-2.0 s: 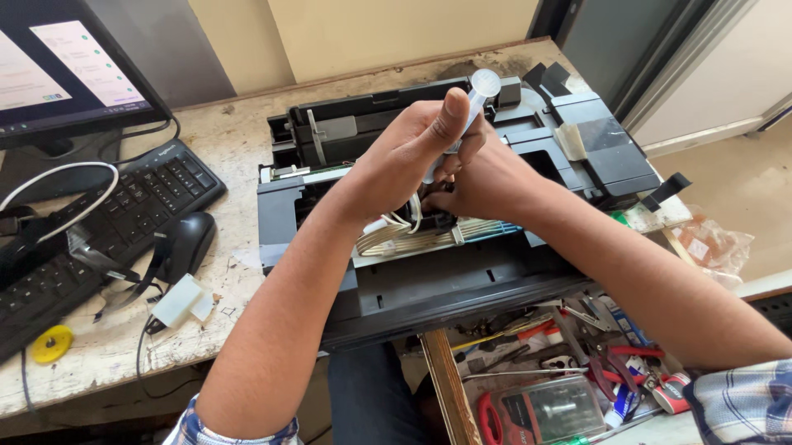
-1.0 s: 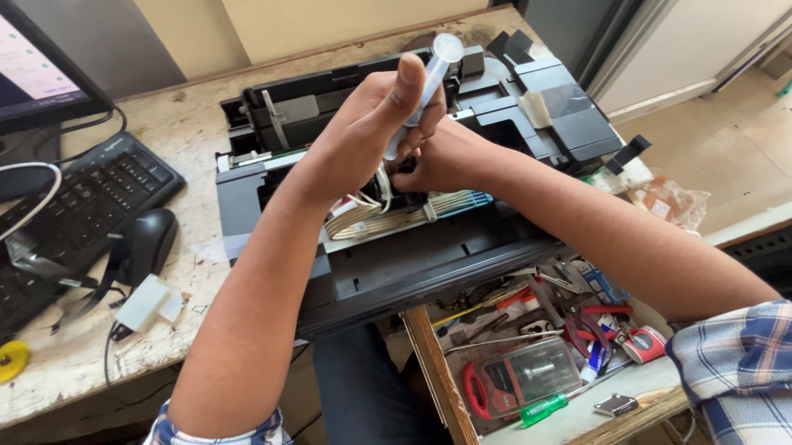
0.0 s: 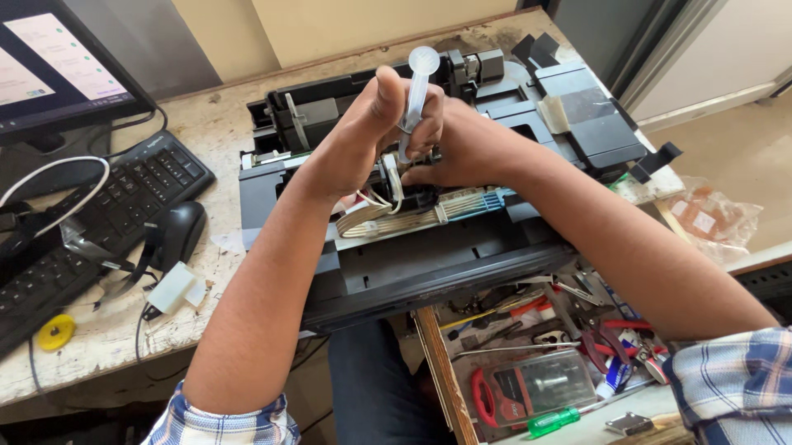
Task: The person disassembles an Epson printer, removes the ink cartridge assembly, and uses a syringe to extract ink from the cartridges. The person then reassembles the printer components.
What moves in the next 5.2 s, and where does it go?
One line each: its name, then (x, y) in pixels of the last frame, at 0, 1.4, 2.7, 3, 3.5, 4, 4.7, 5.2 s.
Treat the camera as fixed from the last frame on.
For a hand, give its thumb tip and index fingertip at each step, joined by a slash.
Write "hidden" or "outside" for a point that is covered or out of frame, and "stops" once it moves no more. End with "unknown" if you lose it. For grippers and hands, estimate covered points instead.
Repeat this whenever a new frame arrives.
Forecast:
clear plastic syringe: (413, 109) (409, 115) (430, 110) (429, 109) (422, 119) (430, 124) (434, 128) (427, 131)
left hand: (377, 86)/(408, 148) (423, 104)/(406, 85) (441, 113)/(441, 77) (432, 107)/(448, 77) (441, 77)/(466, 92) (448, 116)/(465, 92) (459, 105)/(471, 107) (458, 101)/(462, 110)
right hand: (412, 182)/(415, 156) (405, 193)/(412, 160) (414, 168)/(415, 123) (413, 165)/(411, 137) (412, 164)/(416, 73) (407, 172)/(419, 142) (406, 176)/(408, 153) (406, 177)/(403, 148)

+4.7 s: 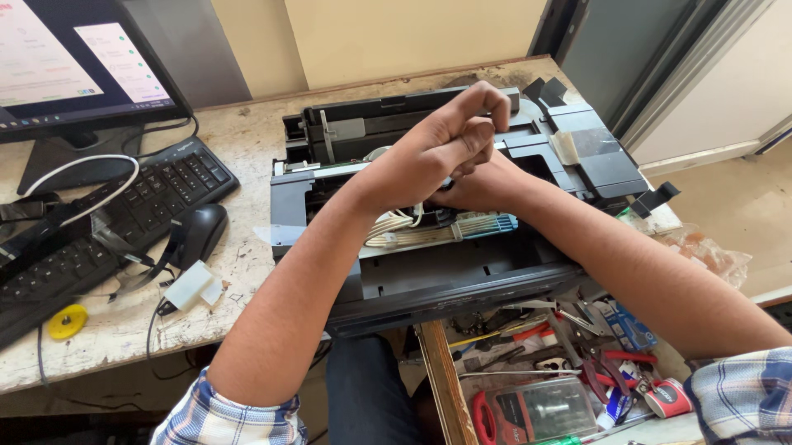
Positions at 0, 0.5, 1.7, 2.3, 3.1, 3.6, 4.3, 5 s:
clear plastic syringe: (467, 148) (461, 151) (463, 156) (415, 112) (395, 105) (414, 119) (450, 105) (435, 127)
black print head carriage with ink tubes: (438, 208) (438, 208) (438, 208) (436, 195) (474, 190) (433, 197) stops
left hand: (491, 130)/(502, 132) (491, 126)/(494, 134) (494, 137)/(497, 140) (414, 68)/(431, 99) (403, 73)/(422, 110) (427, 89)/(438, 94) (460, 99)/(475, 75) (448, 113)/(467, 74)
right hand: (429, 194)/(432, 173) (428, 196)/(427, 168) (435, 181)/(438, 171) (437, 188)/(449, 160) (477, 177)/(485, 139) (438, 187)/(478, 173) (449, 140)/(450, 122) (441, 167)/(470, 161)

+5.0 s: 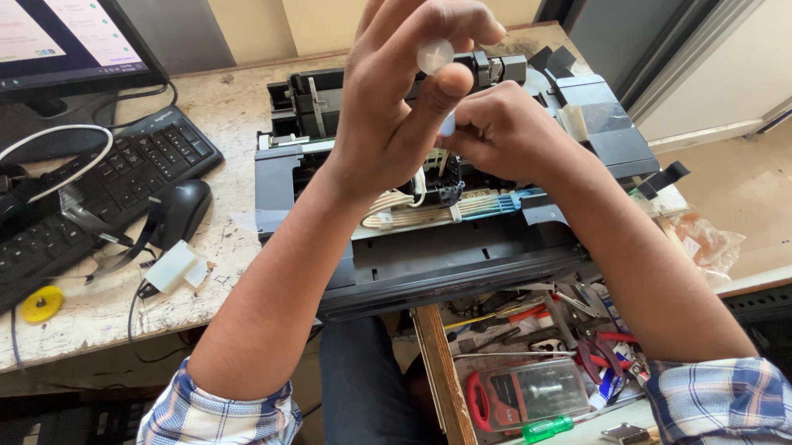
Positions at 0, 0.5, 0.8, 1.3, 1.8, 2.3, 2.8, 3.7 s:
clear plastic syringe: (443, 99) (479, 76) (485, 91) (477, 106) (471, 114) (461, 102) (461, 109) (451, 107)
left hand: (467, 81)/(488, 34) (510, 87)/(516, 92) (514, 96)/(521, 57) (514, 108)/(525, 98) (521, 111)/(527, 111) (508, 91)/(506, 105) (505, 101)/(512, 110) (499, 92)/(499, 106)
right hand: (445, 144)/(476, 138) (457, 147)/(456, 126) (449, 151)/(447, 133) (445, 153)/(448, 140) (436, 153)/(441, 142) (448, 166)/(445, 122) (454, 161)/(451, 134) (453, 171)/(444, 136)

